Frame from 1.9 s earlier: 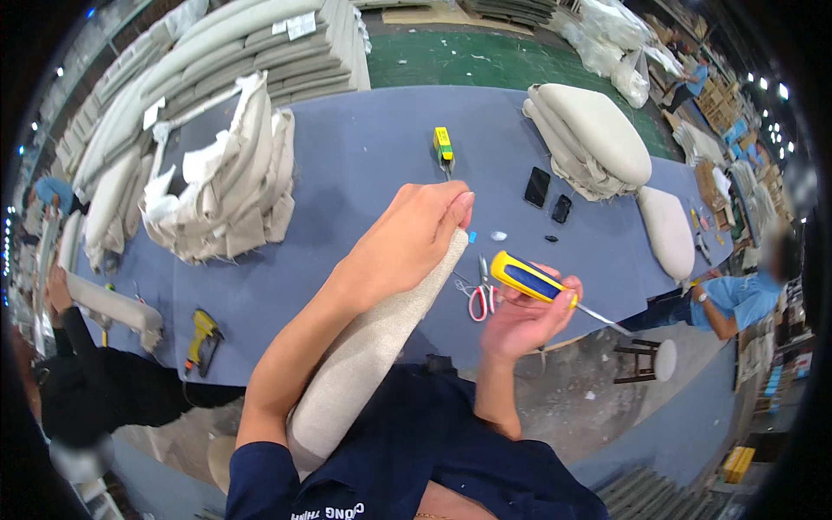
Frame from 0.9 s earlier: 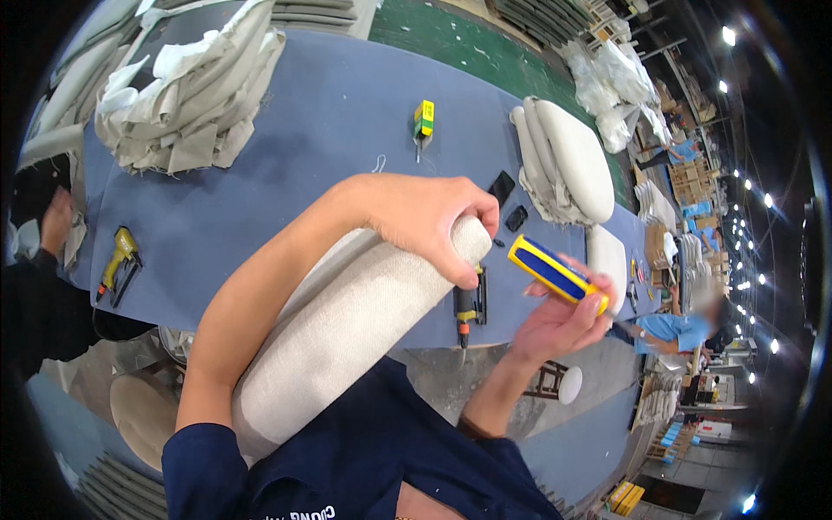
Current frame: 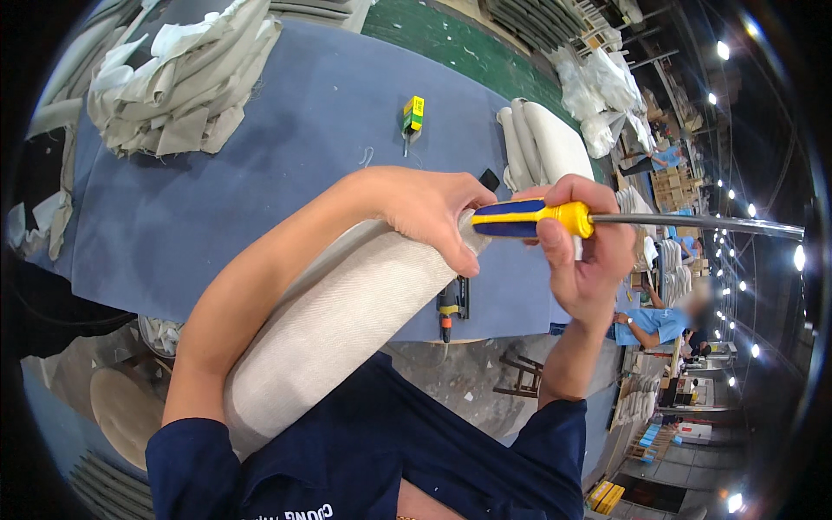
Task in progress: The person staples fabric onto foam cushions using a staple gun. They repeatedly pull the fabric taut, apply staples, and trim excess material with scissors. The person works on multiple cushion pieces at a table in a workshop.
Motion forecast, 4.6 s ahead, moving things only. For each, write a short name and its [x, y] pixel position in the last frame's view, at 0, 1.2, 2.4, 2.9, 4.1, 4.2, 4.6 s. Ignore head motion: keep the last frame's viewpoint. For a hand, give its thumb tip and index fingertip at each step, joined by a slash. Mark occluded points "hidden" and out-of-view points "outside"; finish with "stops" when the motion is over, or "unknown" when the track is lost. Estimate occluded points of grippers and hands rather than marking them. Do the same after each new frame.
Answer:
beige fabric seat cushion with black backing: [345, 325] [229, 241] [261, 209] [261, 189] [280, 197] [265, 197] [272, 200]
yellow and blue screwdriver: [578, 218] [421, 306] [374, 284] stops
yellow pneumatic staple gun: [452, 302] [452, 302] [452, 285] [423, 193] [447, 218] [444, 218] [433, 194]
left hand: [468, 274]/[480, 239] [217, 32]/[224, 100] [404, 75]/[391, 86] [407, 91]/[399, 89] [387, 145]/[432, 97] [391, 112]/[401, 94] [378, 118]/[384, 81]
right hand: [543, 222]/[559, 192] [403, 306]/[408, 306] [439, 275]/[447, 266] [377, 201]/[391, 191] [392, 217]/[399, 202] [391, 217]/[401, 202] [383, 193]/[397, 179]

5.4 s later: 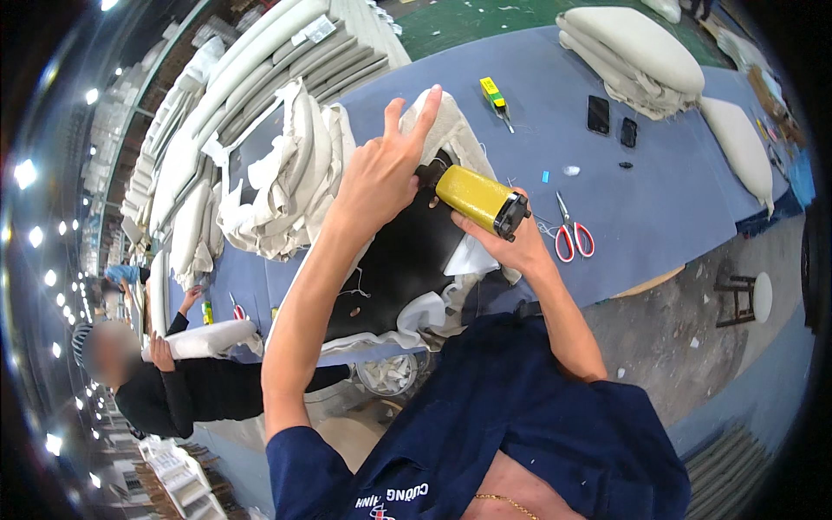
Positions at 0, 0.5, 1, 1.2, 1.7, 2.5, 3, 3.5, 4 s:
beige fabric seat cushion with black backing: [403, 240] [389, 249] [389, 244] [391, 239] [390, 258] [354, 262] [365, 250] [407, 278] [391, 262]
yellow pneumatic staple gun: [476, 199] [490, 193] [465, 185] [463, 191] [514, 247] [424, 208] [423, 238] [521, 283] [478, 257]
left hand: [414, 172]/[437, 92] [395, 137]/[391, 134] [391, 173]/[396, 112] [390, 182]/[399, 115] [393, 167]/[396, 118] [341, 207]/[327, 167] [351, 228]/[358, 163] [397, 227]/[411, 177] [350, 215]/[365, 199]
right hand: [455, 219]/[461, 198] [458, 213]/[464, 198] [440, 215]/[451, 187] [438, 222]/[449, 199] [484, 270]/[490, 252] [395, 240]/[402, 216] [410, 262]/[414, 240] [487, 305]/[492, 287] [458, 286]/[455, 265]

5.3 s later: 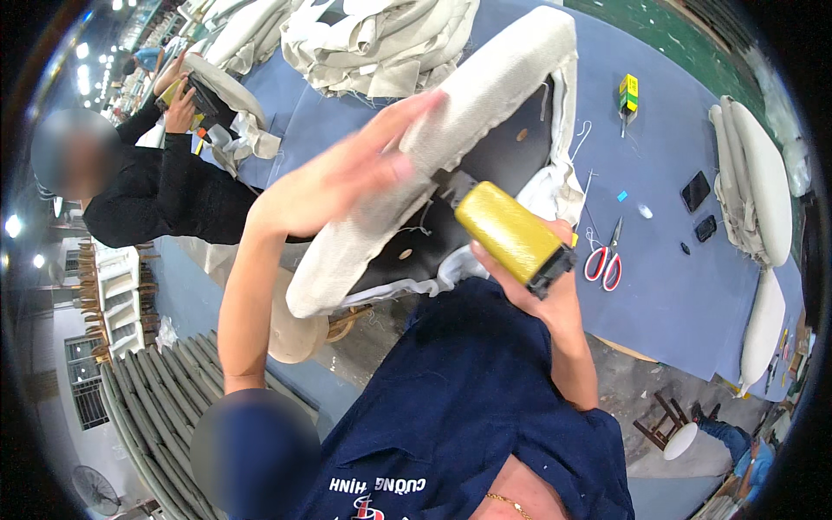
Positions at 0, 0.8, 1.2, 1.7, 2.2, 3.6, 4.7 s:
beige fabric seat cushion with black backing: [449, 169] [419, 168] [430, 169] [411, 179] [412, 172] [379, 185] [382, 171]
yellow pneumatic staple gun: [507, 234] [460, 223] [456, 248] [468, 246] [432, 271] [417, 271] [409, 273]
left hand: [407, 160]/[423, 88] [383, 186]/[377, 117] [378, 208]/[394, 121] [349, 170]/[375, 159] [361, 233]/[353, 162] [346, 275]/[313, 230] [325, 270]/[308, 232]
right hand: [478, 252]/[487, 223] [438, 247]/[443, 216] [439, 264]/[439, 243] [437, 259]/[439, 240] [416, 285]/[415, 258] [396, 297]/[395, 278] [393, 295]/[388, 269]

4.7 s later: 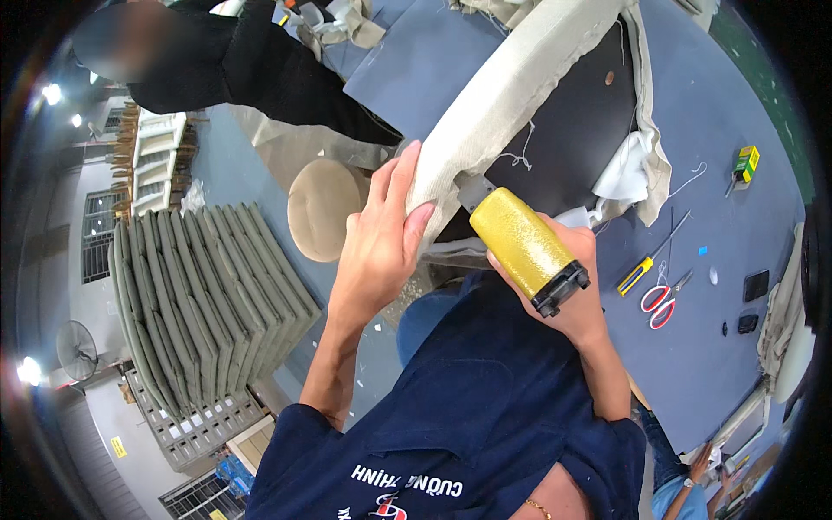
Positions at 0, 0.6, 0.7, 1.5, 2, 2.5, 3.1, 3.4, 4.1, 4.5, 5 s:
beige fabric seat cushion with black backing: [533, 117] [544, 138] [550, 135] [642, 113] [651, 121] [674, 116] [642, 135] [668, 139] [733, 187] [742, 223] [760, 269]
yellow pneumatic staple gun: [523, 244] [507, 294] [531, 290] [764, 259] [784, 293] [742, 299] [698, 296] [687, 311] [685, 323] stops
left hand: [422, 200]/[414, 147] [430, 232]/[444, 140] [439, 228]/[462, 130] [538, 95]/[554, 81] [566, 109]/[580, 95] [600, 143]/[616, 123] [707, 237]/[708, 214] [708, 234]/[714, 224] [660, 232]/[674, 215] [682, 211]/[702, 199] [713, 268]/[735, 242]
right hand: [495, 262]/[502, 230] [489, 306]/[495, 273] [501, 304]/[508, 268] [592, 244]/[603, 204] [601, 263]/[619, 216] [623, 264]/[637, 230] [687, 294]/[697, 288] [651, 284]/[658, 290] [619, 258]/[638, 249] [598, 262]/[614, 260] [599, 258]/[616, 256]

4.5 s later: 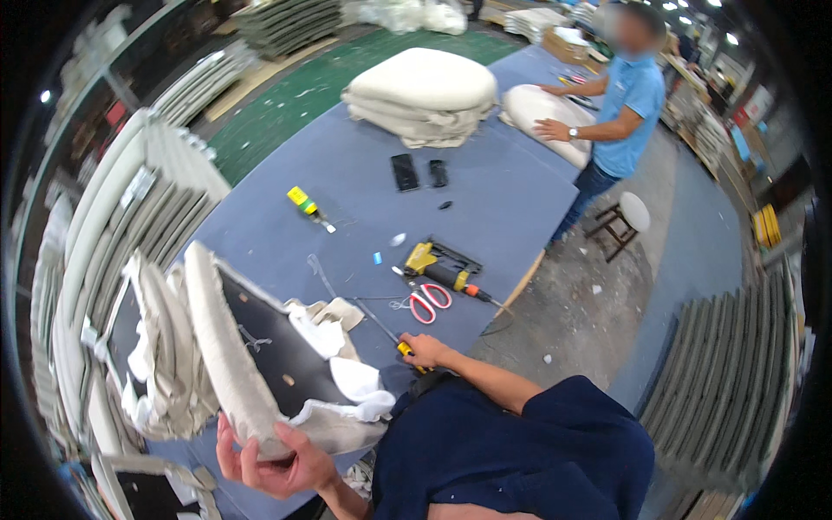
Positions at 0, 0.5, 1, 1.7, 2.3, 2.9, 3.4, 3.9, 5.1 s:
beige fabric seat cushion with black backing: [266, 364] [282, 353] [275, 358] [250, 354] [258, 363] [256, 360] [251, 367] [250, 362] [264, 353]
yellow and blue screwdriver: [395, 341] [400, 337] [395, 338] [372, 330] [411, 27] [475, 32] [335, 210] [243, 349] [340, 287]
left hand: [268, 427]/[247, 439] [283, 418]/[249, 436] [281, 424]/[259, 439] [303, 411]/[263, 423] [344, 371]/[277, 397] [347, 367]/[283, 390] [340, 372]/[277, 393] [332, 384]/[273, 394] [308, 379]/[271, 368]
right hand: [404, 359]/[403, 342] [400, 359]/[399, 341] [400, 359]/[398, 340] [394, 339]/[394, 321] [294, 39]/[244, 106] [232, 197]/[215, 146] [260, 240]/[249, 217] [241, 343]/[245, 307] [403, 225]/[385, 231]

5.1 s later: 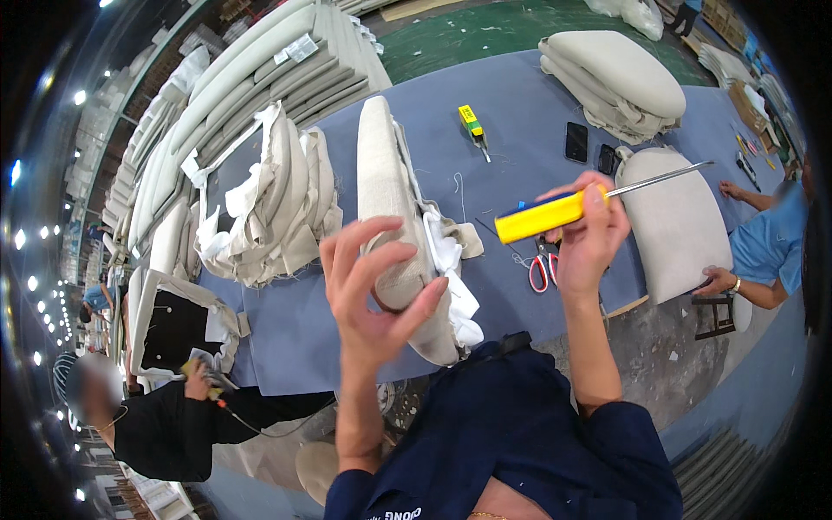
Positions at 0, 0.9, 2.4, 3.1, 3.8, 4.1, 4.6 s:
beige fabric seat cushion with black backing: [406, 234] [414, 217] [422, 225] [394, 238] [393, 242] [385, 242] [393, 243]
yellow and blue screwdriver: [591, 199] [510, 277] stops
yellow pneumatic staple gun: [574, 250] [574, 250] [560, 249] [565, 104] [586, 139] [556, 140] [563, 138]
left hand: [433, 281]/[409, 251] [352, 136]/[350, 88] [359, 200]/[363, 96] [409, 191]/[408, 91] [405, 184]/[394, 87] [396, 190]/[387, 91] [409, 189]/[401, 84]
right hand: [596, 185]/[574, 182] [497, 303]/[502, 268] [540, 240]/[553, 234] [570, 141]/[567, 94] [590, 175]/[587, 128] [560, 170]/[567, 135] [572, 166]/[577, 126]

